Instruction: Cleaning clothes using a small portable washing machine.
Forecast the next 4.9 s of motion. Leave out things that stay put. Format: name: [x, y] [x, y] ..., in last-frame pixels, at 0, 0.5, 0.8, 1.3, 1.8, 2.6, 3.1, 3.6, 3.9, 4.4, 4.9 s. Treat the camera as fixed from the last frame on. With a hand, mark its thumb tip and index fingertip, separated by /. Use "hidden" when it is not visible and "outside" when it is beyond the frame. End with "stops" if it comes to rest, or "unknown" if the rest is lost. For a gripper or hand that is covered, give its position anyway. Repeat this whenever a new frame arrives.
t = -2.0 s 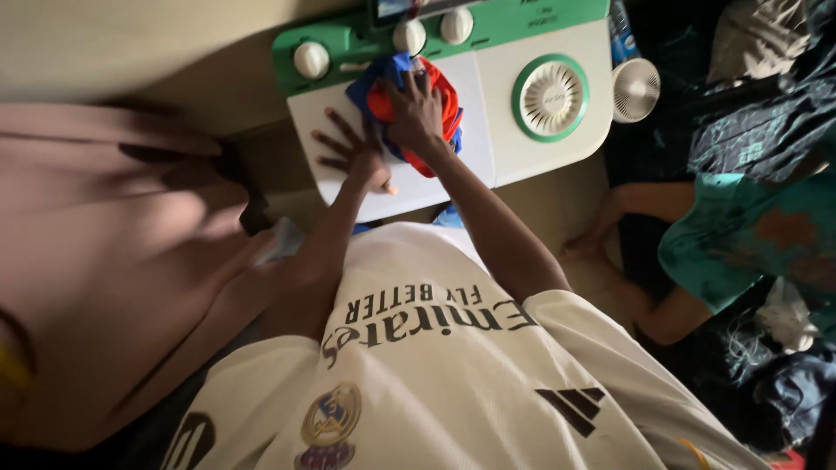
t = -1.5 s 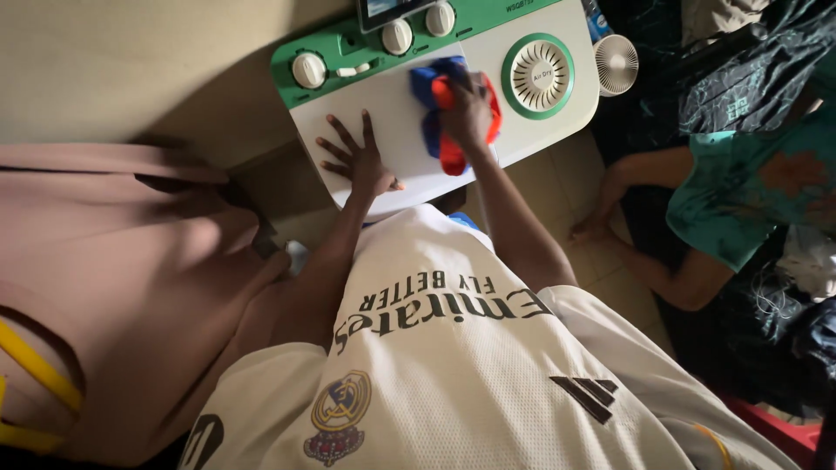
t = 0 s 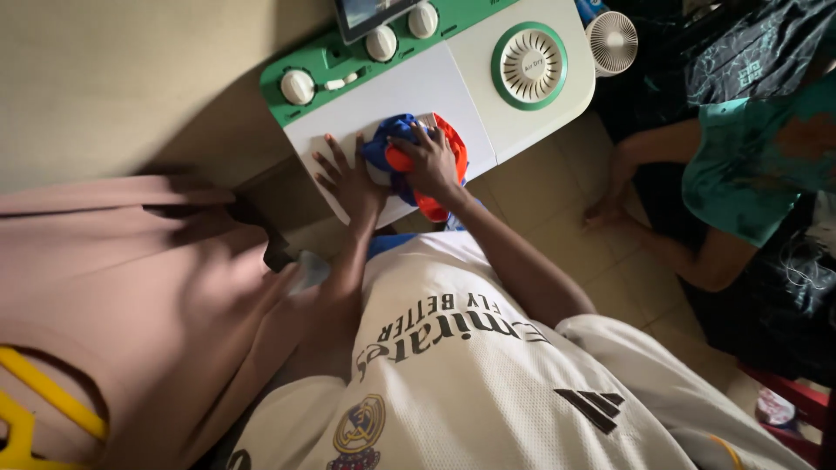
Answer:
red and blue cloth: [417, 161] [474, 139] [488, 129] [475, 148] [521, 184] [517, 154] [527, 178] [520, 160] [524, 168] [538, 174] [465, 224]
left hand: [395, 184]/[356, 134] [406, 203]/[361, 146] [409, 217]/[366, 159] [431, 184]/[397, 175] [467, 229]/[433, 193] [435, 226]/[430, 195] [436, 233]/[433, 198] [519, 193]/[467, 147] [498, 195]/[472, 150] [445, 258]/[412, 216] [423, 259]/[404, 221]
right hand: [396, 183]/[387, 139] [462, 140]/[460, 104] [478, 128]/[475, 91] [462, 164]/[446, 118] [510, 212]/[489, 181] [501, 168]/[482, 140] [512, 197]/[498, 162] [499, 173]/[489, 134] [502, 188]/[499, 137] [515, 184]/[532, 139] [453, 245]/[439, 202]

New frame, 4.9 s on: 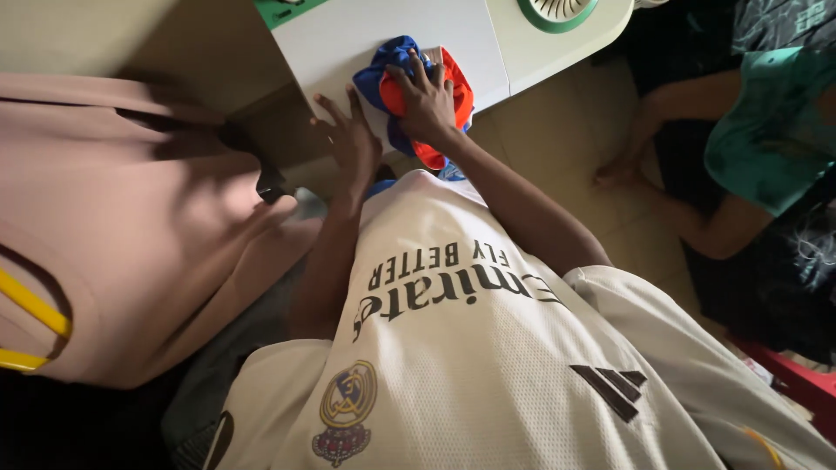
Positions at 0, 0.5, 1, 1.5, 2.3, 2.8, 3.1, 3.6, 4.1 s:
red and blue cloth: [415, 97] [469, 73] [435, 70] [426, 57] outside outside [484, 8] [463, 15] outside
left hand: [369, 136]/[349, 84] [364, 134]/[346, 87] [361, 131]/[345, 83] [396, 123]/[346, 100] [428, 106]/[354, 109] stops
right hand: [401, 121]/[388, 64] [452, 82]/[456, 31] [418, 103]/[410, 36] [416, 82]/[381, 56] outside outside [430, 60]/outside [442, 32]/outside outside

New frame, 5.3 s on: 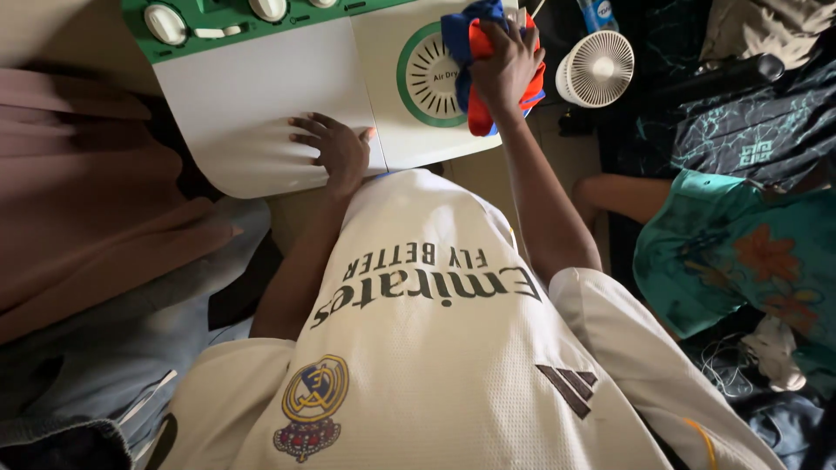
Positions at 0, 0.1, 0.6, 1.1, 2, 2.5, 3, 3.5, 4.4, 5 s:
red and blue cloth: [494, 65] [496, 64] [498, 103] [453, 121] [419, 107] [419, 108] [410, 57] [417, 97] [407, 51] [492, 22]
left hand: [371, 126]/[303, 108] [372, 129]/[305, 111] [384, 154]/[324, 107] [384, 155]/[326, 104] [386, 154]/[329, 104] [388, 156]/[331, 110] [389, 159]/[331, 105] [380, 156]/[333, 107] stops
right hand: [485, 64]/[482, 25] [487, 65]/[486, 22] [476, 107]/[497, 68] [435, 144]/[428, 104] [405, 132]/[386, 66] [408, 126]/[383, 83] [386, 66]/[376, 21] [403, 115]/[382, 70] [390, 54]/[376, 11] [491, 12]/outside

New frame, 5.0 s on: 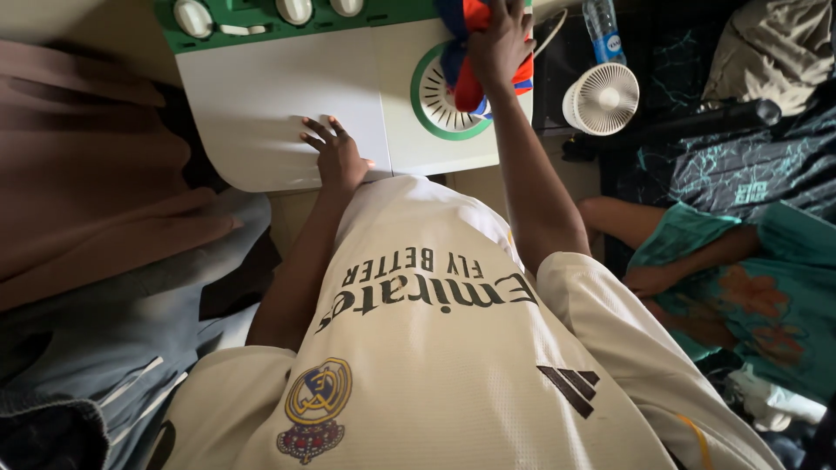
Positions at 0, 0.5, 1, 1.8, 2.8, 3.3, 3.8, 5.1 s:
red and blue cloth: [486, 47] [501, 84] [501, 99] [509, 86] [499, 62] [443, 77] [406, 71] [427, 75]
left hand: [372, 162]/[326, 114] [370, 161]/[326, 113] [372, 163]/[330, 116] [379, 160]/[336, 110] [374, 121]/[362, 77] [380, 111]/[359, 72] [377, 91]/[355, 67] [389, 127]/[367, 126]
right hand: [485, 38]/outside [481, 83]/[499, 39] [489, 96]/[510, 56] [494, 80]/[514, 40] [485, 60]/[511, 24] [434, 77]/[439, 37] [398, 77]/[389, 40] [406, 103]/[412, 47]

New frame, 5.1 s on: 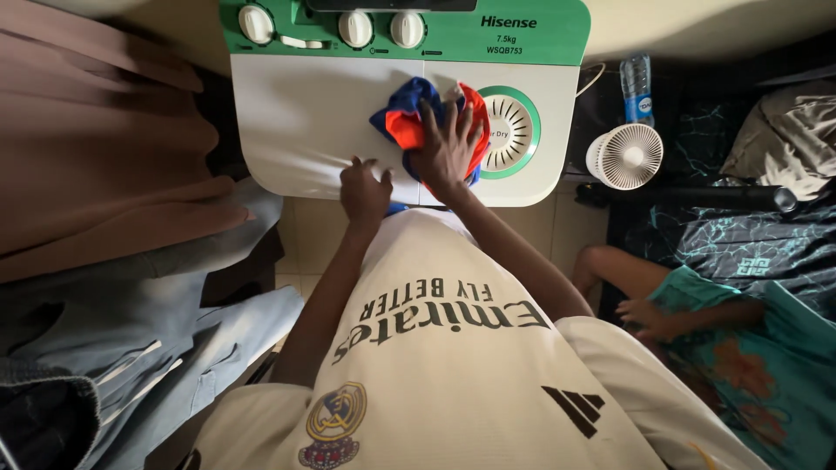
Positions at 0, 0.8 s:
red and blue cloth: [434, 129] [431, 111]
left hand: [393, 171]/[372, 167] [388, 178]/[340, 133]
right hand: [411, 153]/[422, 102] [417, 121]/[420, 79]

